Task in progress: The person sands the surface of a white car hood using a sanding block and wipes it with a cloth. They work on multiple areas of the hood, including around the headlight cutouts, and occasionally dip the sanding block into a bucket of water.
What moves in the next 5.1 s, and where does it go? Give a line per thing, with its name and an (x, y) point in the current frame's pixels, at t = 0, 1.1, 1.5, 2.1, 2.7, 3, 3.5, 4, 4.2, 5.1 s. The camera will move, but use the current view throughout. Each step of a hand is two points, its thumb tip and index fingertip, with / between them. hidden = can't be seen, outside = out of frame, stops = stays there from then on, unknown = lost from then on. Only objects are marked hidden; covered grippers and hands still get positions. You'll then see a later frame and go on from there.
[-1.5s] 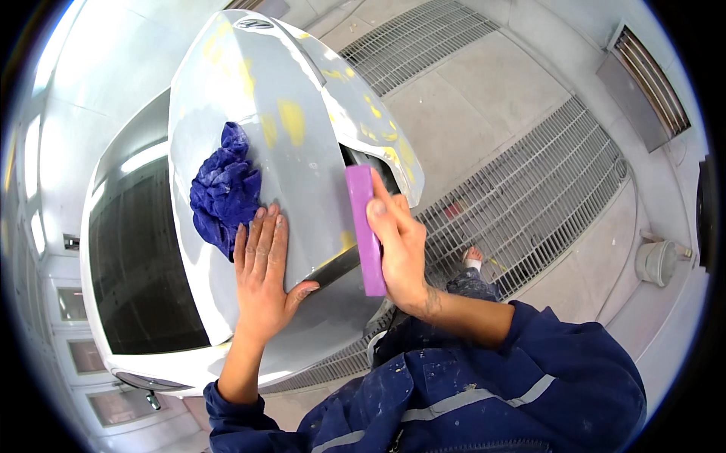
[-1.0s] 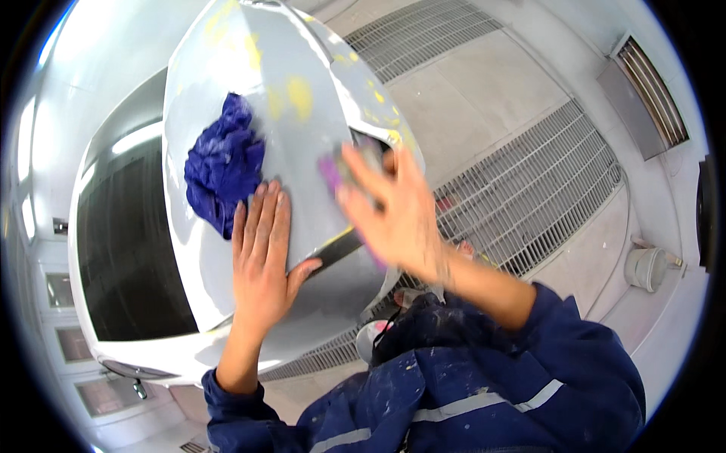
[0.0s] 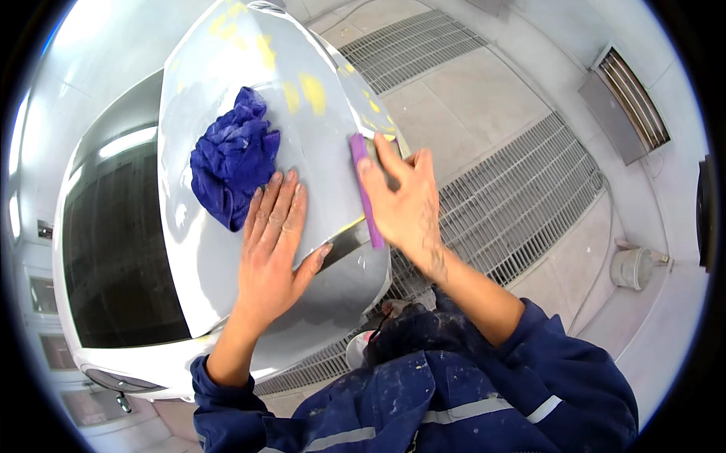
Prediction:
purple sanding block: (371, 189) (352, 226) (370, 215) (428, 210) (418, 224) (372, 222) (366, 224) (375, 236) (373, 233) (369, 212)
blue cloth: (234, 160) (234, 160) (234, 160) (234, 160) (234, 160) (222, 151) (238, 193) (224, 186) (222, 187) (223, 201)
gray primed car trunk lid with yellow patches: (293, 134) (293, 134) (293, 134) (293, 134) (293, 134) (296, 139) (314, 127) (323, 123) (321, 124) (309, 134)
left hand: (320, 246)/(302, 186) (315, 244)/(303, 187) (316, 243)/(303, 185) (320, 248)/(313, 194) (377, 295)/(379, 266) (244, 175)/(201, 112) (262, 213)/(229, 170) (254, 230)/(214, 175) (256, 243)/(213, 189) (268, 254)/(212, 204)
right hand: (357, 179)/(375, 147) (340, 217)/(361, 176) (350, 212)/(371, 173) (418, 194)/(433, 177) (416, 205)/(418, 184) (360, 225)/(370, 189) (345, 259)/(369, 199) (402, 285)/(376, 238) (390, 275)/(382, 227) (423, 242)/(381, 216)

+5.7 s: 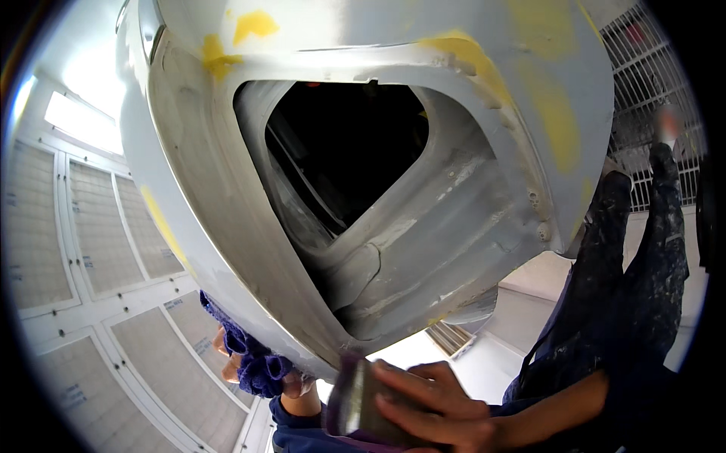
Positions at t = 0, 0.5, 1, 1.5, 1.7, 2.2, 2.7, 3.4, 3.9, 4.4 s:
purple sanding block: (369, 405) (370, 410) (367, 410) (433, 361) (398, 350) (410, 360) (428, 375) (448, 422) (469, 388) (473, 388)
blue cloth: (247, 353) (248, 352) (244, 351) (250, 352) (247, 353) (249, 361) (258, 361) (219, 297) stops
gray primed car trunk lid with yellow patches: (272, 164) (266, 174) (264, 176) (226, 209) (217, 220) (217, 216) (230, 232) (262, 164) stops
left hand: (291, 370)/(240, 338) (286, 368)/(235, 336) (284, 369)/(230, 337) (294, 376)/(237, 344) (297, 369)/(238, 336) (302, 368)/(242, 328) (287, 353)/(236, 318) (371, 398)/(400, 386) (428, 392)/(459, 372) (440, 401)/(472, 375)
right hand: outside/(373, 410) outside/(365, 417) outside/(362, 419) (400, 433)/(470, 327) (384, 400)/(405, 339) (400, 396)/(405, 356) (410, 395)/(412, 366) outside/(447, 426) (394, 313)/(399, 293) (409, 313)/(419, 295)

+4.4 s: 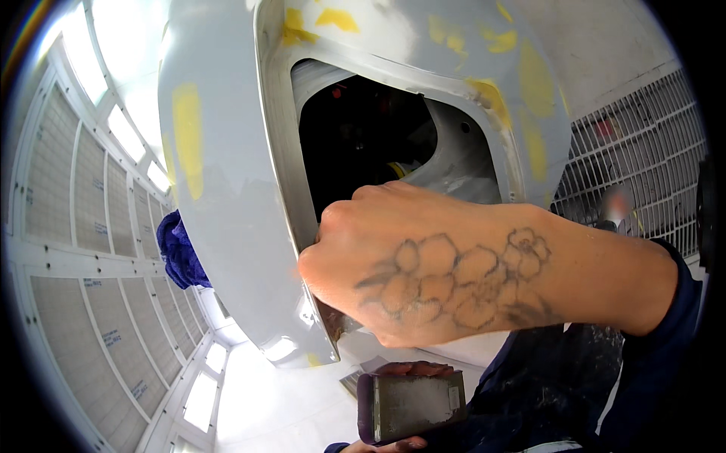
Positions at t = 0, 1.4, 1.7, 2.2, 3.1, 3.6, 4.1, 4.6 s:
purple sanding block: (411, 405) (429, 394) (427, 403) (418, 380) (466, 363) (486, 322) (400, 343) (507, 326)
gray primed car trunk lid with yellow patches: (272, 142) (272, 142) (272, 142) (272, 142) (272, 142) (282, 145) (340, 126) (379, 112)
left hand: (378, 416)/(409, 394) (394, 448)/(420, 411) (391, 449)/(417, 410) (406, 417)/(433, 369) (381, 415)/(361, 350) (369, 368)/(340, 336) (333, 342)/(330, 328) (354, 347)/(325, 309)
right hand: (370, 304)/(381, 289) (372, 304)/(363, 297) (352, 324)/(341, 315) (429, 409)/(407, 386) (460, 418)/(446, 360) (448, 414)/(510, 284) (349, 364)/(397, 341) (431, 330)/(534, 315)

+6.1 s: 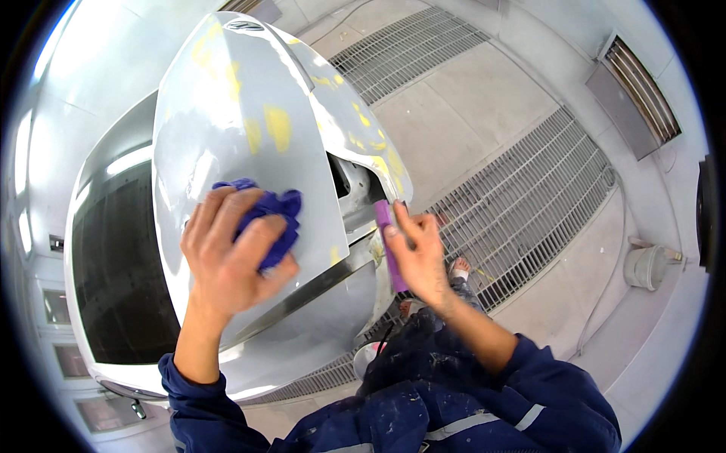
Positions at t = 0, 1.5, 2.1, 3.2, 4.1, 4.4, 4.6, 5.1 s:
purple sanding block: (394, 245) (378, 240) (388, 234) (363, 269) (363, 247) (374, 242) (434, 218) (380, 244)
blue cloth: (259, 224) (256, 252) (255, 254) (246, 258) (233, 263) (241, 262) (247, 257) (256, 261)
left hand: (284, 246)/(274, 226) (283, 292)/(247, 253) (261, 288)/(243, 255) (248, 285)/(226, 251) (244, 295)/(208, 264) (248, 292)/(219, 262) (251, 285)/(229, 253) (288, 302)/(233, 258)
right hand: (385, 234)/(396, 206) (368, 226)/(376, 201) (380, 220)/(391, 198) (360, 249)/(385, 228) (387, 237)/(361, 234) (396, 232)/(383, 227) (453, 207)/(437, 209) (377, 234)/(392, 207)

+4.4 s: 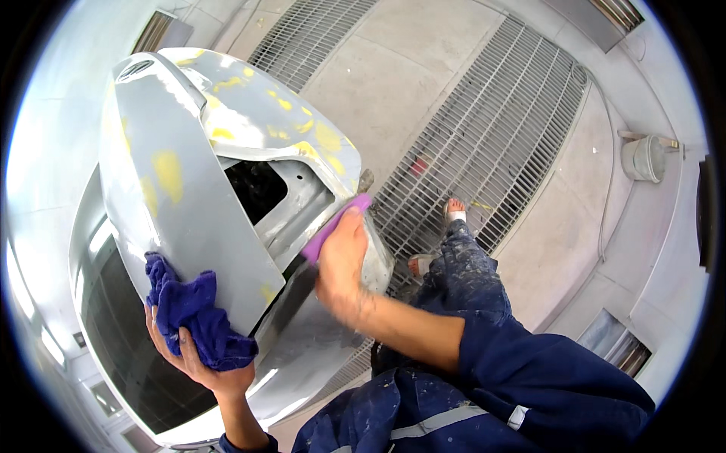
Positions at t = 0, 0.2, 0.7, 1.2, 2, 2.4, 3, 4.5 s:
purple sanding block: (335, 229) (393, 176) (332, 236) (333, 255) (329, 220) (330, 251) (325, 249) (336, 257)
left hand: (223, 334)/(175, 325) (219, 328)/(175, 316) (258, 334)/(181, 319) (265, 338)/(184, 317) (263, 333)/(185, 317) (260, 334)/(188, 320) (241, 328)/(182, 317) (257, 329)/(188, 315)
right hand: (351, 210)/(340, 207) (410, 158)/(394, 165) (323, 228)/(331, 189) (318, 243)/(324, 210) (314, 212)/(323, 182) (315, 242)/(319, 206) (310, 237)/(314, 201) (321, 238)/(323, 205)

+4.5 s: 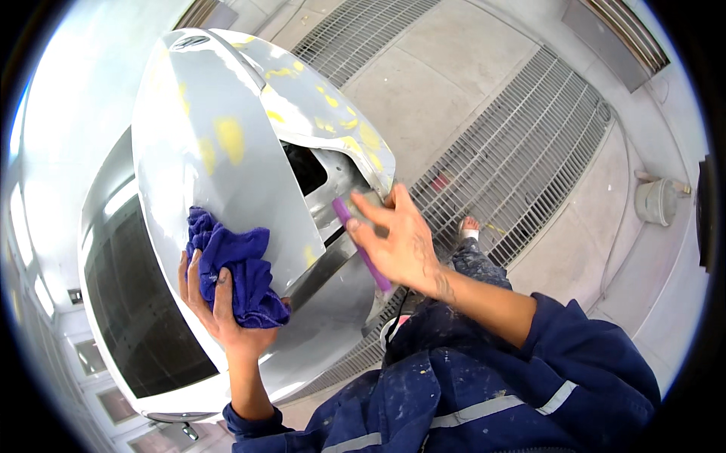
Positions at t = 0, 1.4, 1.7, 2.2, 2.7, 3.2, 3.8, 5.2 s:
purple sanding block: (363, 241) (389, 236) (395, 221) (382, 233) (320, 233) (270, 171) (271, 153) (291, 200)
blue cloth: (235, 270) (239, 268) (240, 267) (240, 262) (223, 230) (153, 180) (161, 217) (193, 225)
left hand: (281, 295)/(223, 266) (291, 297)/(233, 268) (294, 302)/(232, 263) (293, 300)/(235, 261) (247, 243)/(215, 240) (208, 176)/(192, 139) (189, 202)/(163, 177) (254, 299)/(224, 292)
right hand: (354, 221)/(357, 194) (379, 218)/(383, 193) (383, 210)/(390, 185) (375, 221)/(383, 194) (314, 234)/(297, 188) (255, 179)/(234, 148) (257, 163)/(238, 130) (295, 232)/(258, 191)

